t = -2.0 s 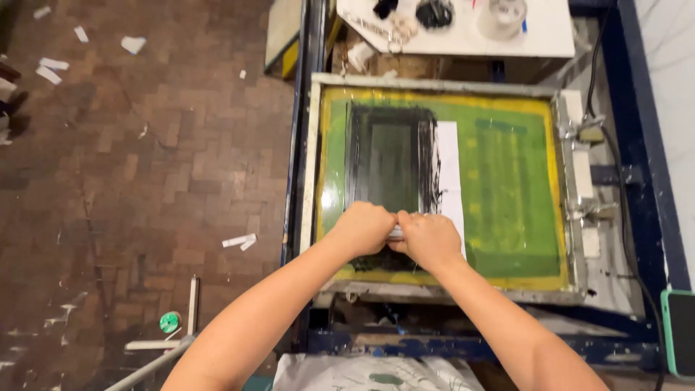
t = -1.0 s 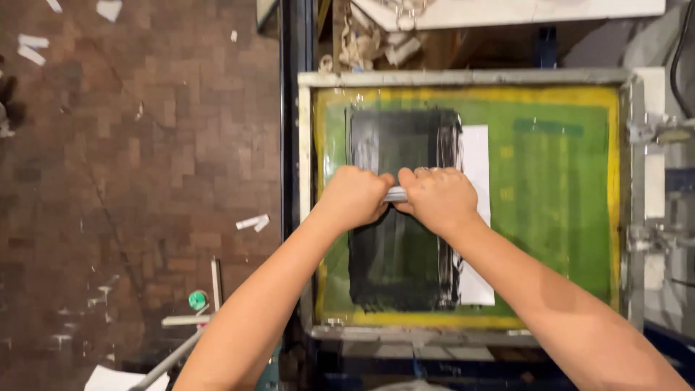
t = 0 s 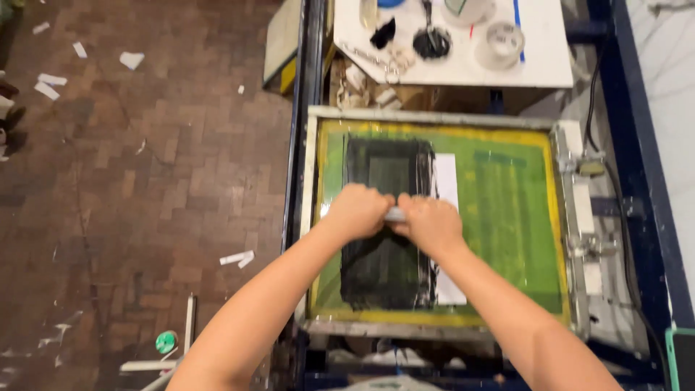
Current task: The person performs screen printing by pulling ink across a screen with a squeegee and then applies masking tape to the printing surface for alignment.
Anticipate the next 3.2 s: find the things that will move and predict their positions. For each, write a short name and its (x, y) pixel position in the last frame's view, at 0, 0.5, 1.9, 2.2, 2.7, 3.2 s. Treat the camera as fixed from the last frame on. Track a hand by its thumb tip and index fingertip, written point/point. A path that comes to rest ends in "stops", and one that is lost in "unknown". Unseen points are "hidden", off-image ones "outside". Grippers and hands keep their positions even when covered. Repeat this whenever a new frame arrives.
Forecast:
metal-handled squeegee: (394, 214) (397, 159) (384, 158) (392, 121) (390, 166) (389, 301)
green mesh printing screen: (437, 223) (437, 223) (418, 216) (419, 214) (419, 205) (431, 210)
left hand: (380, 222)/(381, 209) (383, 167)/(381, 160) (335, 337)/(338, 320) (343, 338)/(347, 316) (338, 337)/(345, 309) (341, 351)/(343, 322)
right hand: (397, 232)/(409, 212) (398, 175)/(412, 157) (396, 172)/(399, 155) (392, 130)/(415, 118) (393, 180)/(416, 172) (404, 305)/(404, 307)

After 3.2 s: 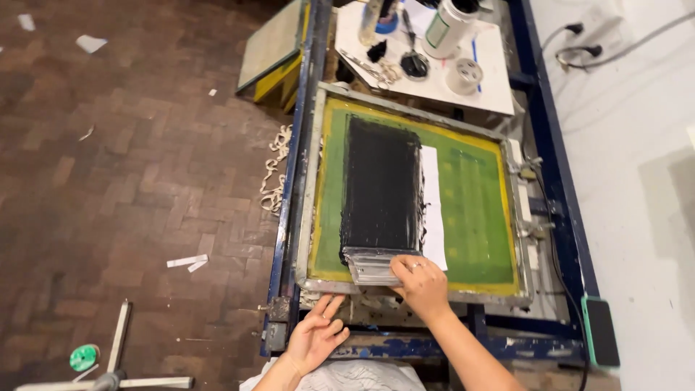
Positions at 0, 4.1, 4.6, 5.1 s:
green mesh printing screen: (413, 198) (545, 280) hidden hidden
right hand: (395, 270)/(397, 269) (453, 286)/(458, 286) (444, 289)/(447, 290) (426, 284)/(426, 281)

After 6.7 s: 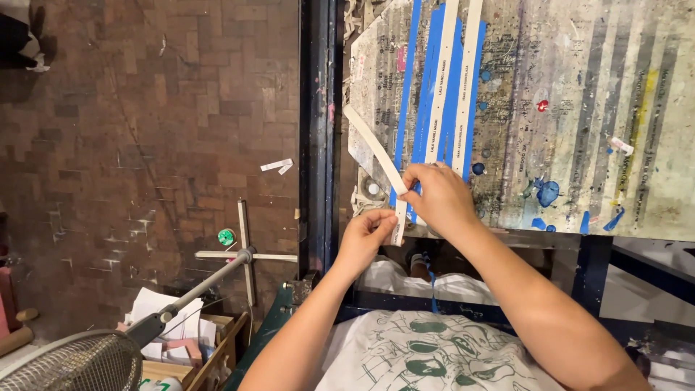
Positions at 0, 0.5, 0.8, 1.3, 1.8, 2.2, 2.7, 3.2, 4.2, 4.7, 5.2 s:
cream printed ribbon: (376, 149) (375, 150) (376, 149) (376, 149) (378, 151) (378, 152) (391, 144) (413, 93) (413, 78) (413, 79) (412, 89)
left hand: (395, 219)/(399, 215) (393, 218)/(396, 220) (393, 218)/(396, 220) (394, 219)/(397, 221) (396, 222)/(398, 223) (396, 222)/(399, 221) (402, 115)/(401, 126) outside outside outside outside
right hand: (404, 200)/(409, 194) (405, 199)/(410, 193) (404, 199)/(409, 193) (405, 200)/(409, 194) (405, 201)/(410, 195) (405, 201)/(411, 195) (399, 197)/(408, 191) (402, 201)/(418, 173) (402, 200)/(406, 150) (400, 201)/(404, 151) (401, 199)/(401, 153)

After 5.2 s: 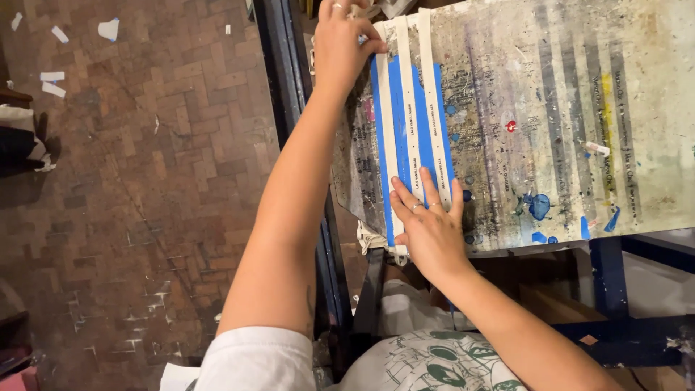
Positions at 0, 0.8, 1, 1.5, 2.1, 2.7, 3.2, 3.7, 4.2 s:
cream printed ribbon: (388, 133) (389, 151) (390, 156) (390, 151) (395, 165) stops
cream printed ribbon: (410, 130) (410, 130) (410, 130) (410, 130) (410, 130) (414, 149) (427, 155) (401, 163) (395, 164)
left hand: (390, 43)/(377, 42) (398, 147)/(378, 64) (397, 149)/(373, 68) (398, 148)/(370, 71) (409, 262)/(409, 251) (425, 293)/(437, 269) (468, 298)/(506, 273) (441, 288)/(465, 264) (420, 274)/(435, 267)
right hand: (400, 237)/(390, 195) (397, 241)/(389, 197) (397, 243)/(389, 206) (413, 287)/(400, 245) (429, 292)/(436, 252) (440, 273)/(432, 273) (474, 307)/(476, 309) (430, 225)/(421, 227) (425, 255)/(429, 243)

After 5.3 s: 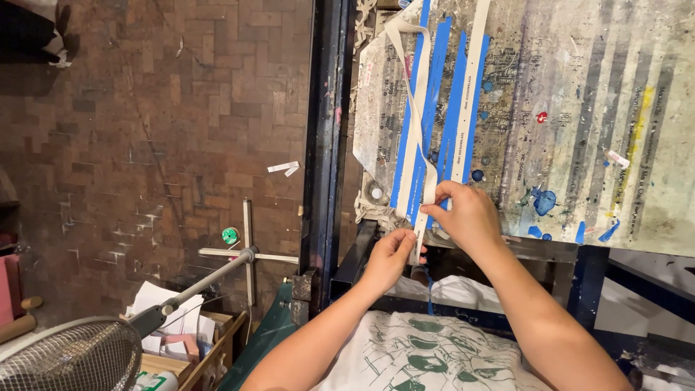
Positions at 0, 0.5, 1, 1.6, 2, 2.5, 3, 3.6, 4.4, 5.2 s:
cream printed ribbon: (413, 139) (413, 139) (413, 139) (413, 139) (413, 139) (413, 139) (413, 139) (413, 139) (418, 88) (421, 90)
cream printed ribbon: (418, 133) (418, 133) (416, 130) (443, 105) (437, 103) (437, 106) (439, 117) (437, 123) (439, 108) (439, 108)
left hand: (411, 234)/(422, 239) (411, 234)/(421, 241) (415, 218)/(416, 213) outside (463, 0)/outside outside (451, 101)/(447, 20) (445, 110)/(439, 42) (413, 19)/outside outside
right hand: (426, 213)/(434, 207) (425, 213)/(434, 207) (426, 213)/(434, 206) (424, 209)/(438, 184) (423, 212)/(436, 167) (428, 213)/(436, 146) (426, 215)/(435, 132) (421, 246)/(418, 172) (375, 174)/(403, 130) (361, 173)/(402, 120)

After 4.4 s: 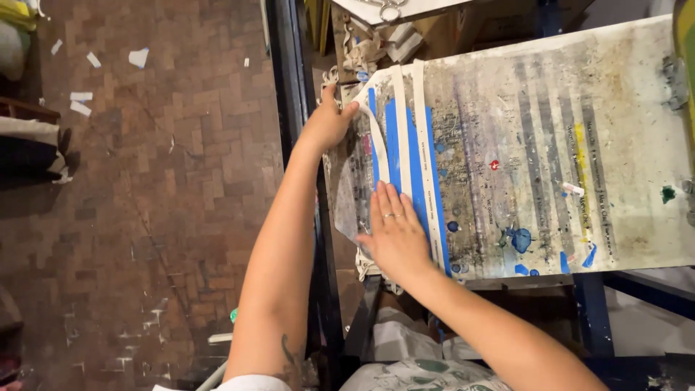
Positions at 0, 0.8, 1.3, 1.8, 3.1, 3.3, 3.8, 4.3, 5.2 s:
cream printed ribbon: (380, 157) (382, 160) (383, 159) (383, 160) (385, 173) stops
cream printed ribbon: (426, 165) (426, 165) (426, 165) (426, 165) (426, 165) (426, 165) (429, 177) (482, 187) (435, 180)
left hand: (363, 104)/(335, 89) (384, 82)/(366, 47) (387, 87)/(373, 69) (386, 128)/(378, 91) (395, 237)/(388, 191) (416, 311)/(401, 262) (429, 297)/(425, 296) (501, 298)/(532, 279) (450, 319)/(463, 293)
right hand: (357, 241)/(374, 197) (344, 242)/(371, 189) (345, 242)/(371, 190) (345, 243)/(370, 190) (459, 306)/(457, 299) (451, 304)/(461, 279) (451, 288)/(445, 285) (520, 312)/(512, 304) (443, 278)/(449, 265)

